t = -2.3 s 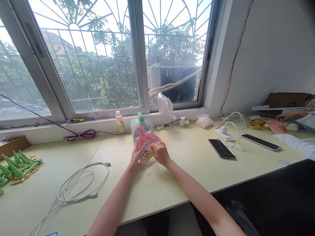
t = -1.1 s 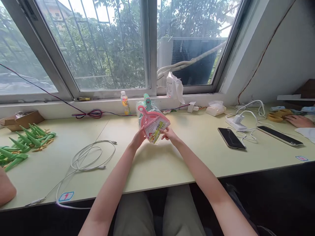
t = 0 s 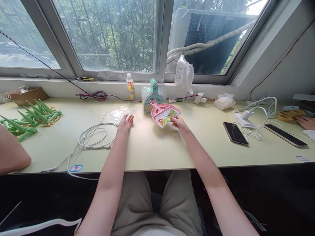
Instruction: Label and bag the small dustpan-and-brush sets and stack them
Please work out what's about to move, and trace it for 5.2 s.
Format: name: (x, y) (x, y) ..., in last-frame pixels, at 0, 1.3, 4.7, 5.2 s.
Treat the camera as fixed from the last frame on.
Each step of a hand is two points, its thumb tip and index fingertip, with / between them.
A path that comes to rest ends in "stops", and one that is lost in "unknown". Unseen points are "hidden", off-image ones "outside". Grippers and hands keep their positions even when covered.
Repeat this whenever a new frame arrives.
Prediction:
pink dustpan: (165, 113) (172, 107) (171, 125) (171, 125)
pink hand brush with white bristles: (164, 113) (170, 107) (170, 124) (170, 124)
colorful paper label: (168, 119) (166, 117) (207, 125) (207, 125)
clear plastic bag: (120, 114) (127, 114) stops
left hand: (128, 115)/(129, 114) (144, 114)/(147, 118) (153, 119)/(151, 122) (153, 120)/(151, 123)

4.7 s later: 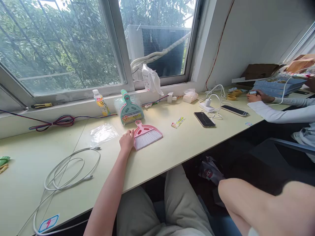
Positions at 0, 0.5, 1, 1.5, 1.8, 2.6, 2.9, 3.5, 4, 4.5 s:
pink dustpan: (147, 135) (147, 135) (147, 135) (145, 131) (148, 129) (145, 127) (146, 128) (146, 137) (145, 138) (147, 140)
pink hand brush with white bristles: (146, 134) (146, 134) (146, 134) (144, 130) (145, 127) (147, 123) (153, 127) (169, 127) (167, 128) (157, 127)
left hand: (133, 130)/(132, 134) (133, 131)/(132, 135) (134, 132)/(133, 135) (132, 129)/(133, 130) (132, 126)/(133, 125) (137, 128)/(135, 122) (131, 126)/(132, 123) (131, 131)/(130, 139) (135, 132)/(132, 141) (140, 136)/(139, 143)

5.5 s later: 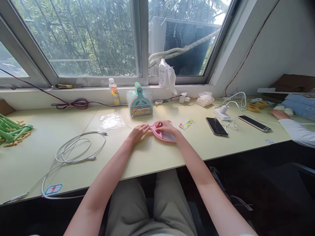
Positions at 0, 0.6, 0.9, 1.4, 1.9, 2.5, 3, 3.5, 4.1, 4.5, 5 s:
pink dustpan: (164, 132) (163, 131) (156, 127) (146, 123) (147, 123) (148, 123) (144, 120) (146, 119) (149, 121) (146, 123) (145, 116)
pink hand brush with white bristles: (163, 132) (162, 131) (155, 126) (146, 122) (146, 123) (146, 122) (142, 119) (144, 119) (147, 120) (144, 123) (143, 115)
colorful paper label: (187, 124) (187, 124) (187, 124) (175, 120) (163, 115) (153, 124) (148, 122) (151, 123) (153, 122) (150, 124) (150, 119)
clear plastic bag: (112, 121) (112, 121) (112, 121) (112, 121) (112, 121) (112, 121) (112, 121) (112, 121) (110, 121) (107, 124) (101, 98)
left hand: (145, 130)/(151, 129) (145, 128)/(151, 127) (147, 119)/(147, 117) (146, 124)/(142, 119) (145, 124)/(142, 120) (146, 126)/(142, 120) (144, 126)/(141, 116) (145, 126)/(142, 117) (124, 124)/(124, 122) (116, 126)/(118, 123) (113, 120)/(110, 106)
right hand: (156, 130)/(157, 129) (155, 129)/(157, 128) (152, 121)/(152, 118) (176, 123)/(179, 118) (166, 110)/(164, 106) (147, 123)/(151, 115) (151, 120)/(156, 114) (151, 124)/(152, 120) (152, 124)/(155, 120) (151, 125)/(152, 121) (151, 120)/(153, 116)

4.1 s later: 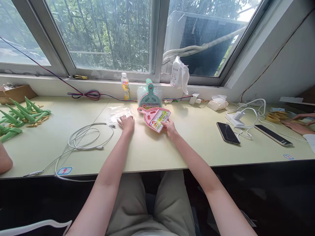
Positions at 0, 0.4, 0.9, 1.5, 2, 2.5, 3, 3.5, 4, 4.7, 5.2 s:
pink dustpan: (157, 119) (154, 121) (154, 113) (160, 113) (161, 113) (162, 108) (162, 108) (158, 112) (156, 111) (161, 109) (161, 108)
pink hand brush with white bristles: (155, 117) (152, 120) (152, 112) (158, 112) (159, 111) (161, 107) (161, 106) (156, 110) (155, 110) (159, 107) (160, 107)
colorful paper label: (161, 121) (158, 122) (160, 117) (162, 117) (164, 117) (166, 113) (168, 113) (163, 116) (161, 116) (163, 114) (164, 114)
clear plastic bag: (119, 115) (115, 117) (113, 91) (135, 98) (128, 94) (144, 94) (157, 104) (155, 109) (155, 109) (159, 107) (161, 107)
left hand: (132, 119)/(132, 117) (124, 120)/(126, 118) (123, 114)/(121, 100) (141, 117)/(148, 109) (137, 116)/(141, 103) (149, 118)/(143, 108) (122, 107)/(99, 108) (121, 106)/(116, 107) (142, 110)/(145, 108) (160, 120)/(161, 116) (157, 118)/(155, 115)
right hand: (160, 122)/(163, 119) (158, 123)/(160, 119) (160, 118)/(162, 114) (162, 119)/(167, 116) (164, 119)/(168, 115) (166, 116)/(170, 112) (166, 115)/(171, 111) (163, 117)/(168, 111) (161, 117)/(165, 113) (164, 116)/(169, 113) (165, 116)/(170, 114)

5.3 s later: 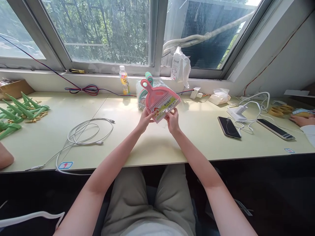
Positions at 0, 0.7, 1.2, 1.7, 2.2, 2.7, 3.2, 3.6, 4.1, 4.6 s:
pink dustpan: (161, 102) (160, 102) (161, 102) (160, 103) (158, 103) (151, 105) (148, 105) (151, 107) (155, 108) (156, 109)
pink hand brush with white bristles: (160, 100) (159, 101) (160, 101) (159, 102) (157, 102) (150, 104) (148, 103) (150, 106) (155, 106) (155, 107)
colorful paper label: (164, 108) (164, 108) (164, 107) (164, 108) (162, 108) (153, 110) (149, 110) (152, 112) (157, 114) (157, 115)
clear plastic bag: (160, 100) (160, 101) (161, 101) (160, 102) (158, 102) (151, 105) (148, 105) (151, 107) (155, 108) (156, 109)
left hand: (157, 112)/(154, 108) (158, 114)/(155, 107) (159, 116)/(156, 107) (158, 116)/(153, 106) (156, 116)/(153, 108) (145, 114)/(147, 109) (141, 113)/(142, 109) (143, 114)/(145, 112) (149, 117)/(153, 116) (149, 119)/(153, 114)
right hand: (165, 110)/(170, 108) (165, 109)/(169, 108) (165, 109)/(170, 108) (165, 109)/(169, 108) (163, 108)/(165, 108) (172, 109)/(168, 107) (169, 114)/(164, 106) (167, 109)/(163, 109) (170, 108)/(166, 106) (167, 110)/(166, 106)

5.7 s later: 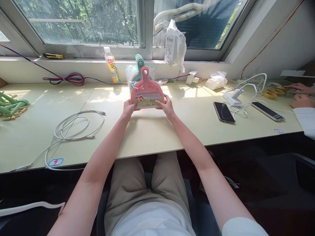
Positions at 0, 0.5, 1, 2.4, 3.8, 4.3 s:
pink dustpan: (147, 94) (150, 95) (156, 94) (192, 93) stops
pink hand brush with white bristles: (147, 92) (149, 93) (155, 93) (191, 91) stops
colorful paper label: (147, 102) (152, 101) (157, 102) (192, 96) stops
clear plastic bag: (147, 94) (150, 95) (156, 94) (192, 93) stops
bagged green dustpan-and-brush set: (139, 74) (139, 74) (139, 74) (139, 74) (139, 91) (142, 88)
left hand: (142, 101)/(139, 100) (146, 105)/(146, 98) (148, 99)/(151, 97) (121, 101)/(119, 98) (134, 94)/(133, 97) (136, 97)/(141, 97)
right hand: (156, 100)/(160, 95) (161, 94)/(156, 97) (157, 102)/(158, 101) (170, 88)/(172, 89) (147, 106)/(149, 95) (152, 97)/(157, 96)

